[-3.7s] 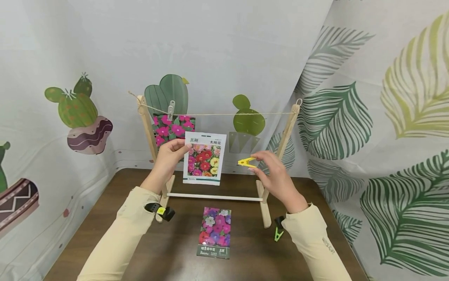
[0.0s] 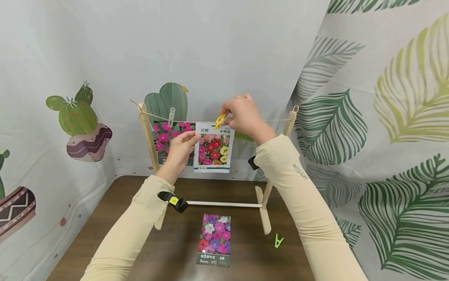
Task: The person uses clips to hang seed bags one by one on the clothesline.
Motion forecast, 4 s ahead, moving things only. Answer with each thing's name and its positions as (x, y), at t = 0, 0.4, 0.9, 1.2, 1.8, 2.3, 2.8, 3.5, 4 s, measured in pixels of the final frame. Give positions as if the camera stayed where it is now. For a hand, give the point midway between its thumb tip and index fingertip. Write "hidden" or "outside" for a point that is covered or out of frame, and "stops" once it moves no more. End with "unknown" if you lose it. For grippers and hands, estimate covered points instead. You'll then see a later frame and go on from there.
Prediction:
left hand: (200, 133) (200, 133) (200, 134) (200, 136) (199, 145) (195, 152) (193, 156) (191, 169) (195, 190)
right hand: (221, 120) (218, 120) (216, 120) (216, 120) (215, 120) (216, 121) (220, 121) (246, 144) (262, 172)

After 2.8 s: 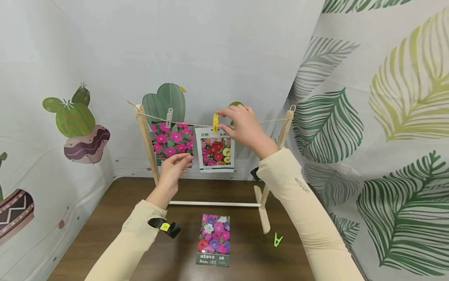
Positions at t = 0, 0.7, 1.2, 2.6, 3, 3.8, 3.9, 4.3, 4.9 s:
left hand: (191, 156) (190, 169) (194, 190) (199, 218) (200, 222) (202, 228) (202, 228) (205, 227) (206, 226)
right hand: (217, 120) (243, 143) (260, 171) (283, 222) (284, 231) (280, 240) stops

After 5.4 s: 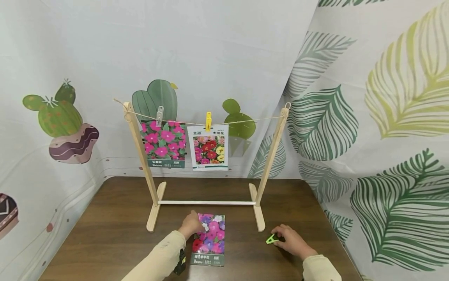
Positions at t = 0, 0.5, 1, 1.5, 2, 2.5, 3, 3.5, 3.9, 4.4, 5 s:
seed packet with purple and pink flowers: (208, 240) (208, 241) (209, 241) (210, 241) (211, 237) (212, 234) (214, 229) (215, 226) (215, 224) (217, 222) (220, 217)
green clip: (272, 239) (272, 240) (272, 239) (272, 236) (272, 233) (272, 231) (273, 227) (274, 221) (274, 216) (273, 210) (270, 204)
left hand: (200, 224) (200, 225) (199, 223) (200, 230) (205, 225) (206, 222) (209, 218) (210, 214) (210, 213) (211, 211) (214, 205)
right hand: (274, 241) (275, 243) (275, 242) (275, 239) (273, 236) (274, 232) (275, 228) (276, 222) (276, 217) (275, 213) (273, 205)

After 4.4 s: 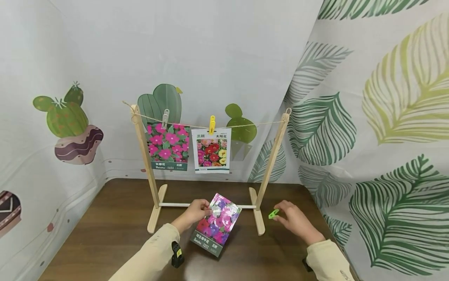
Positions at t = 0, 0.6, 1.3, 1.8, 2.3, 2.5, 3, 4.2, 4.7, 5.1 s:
seed packet with purple and pink flowers: (217, 224) (221, 219) (224, 210) (227, 203) (230, 197) (232, 194) (240, 181) (248, 159) (251, 154) (252, 151)
green clip: (274, 213) (271, 206) (270, 199) (270, 194) (270, 188) (271, 185) (273, 177) (279, 144) (276, 131) (274, 123)
left hand: (212, 212) (215, 207) (217, 198) (220, 191) (224, 186) (225, 182) (229, 172) (236, 151) (239, 146) (240, 144)
right hand: (276, 215) (273, 207) (272, 200) (272, 195) (272, 189) (273, 186) (274, 178) (282, 144) (280, 131) (278, 123)

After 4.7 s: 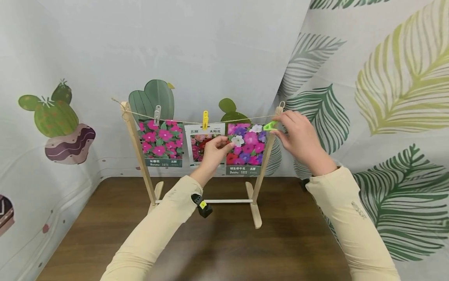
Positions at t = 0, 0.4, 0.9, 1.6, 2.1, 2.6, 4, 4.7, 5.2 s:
green clip: (269, 126) (267, 118) (257, 112) (255, 115) (253, 118) (253, 120) (252, 120) (252, 121) hidden
right hand: (273, 125) (271, 117) (261, 112) (258, 115) (256, 117) (254, 119) stops

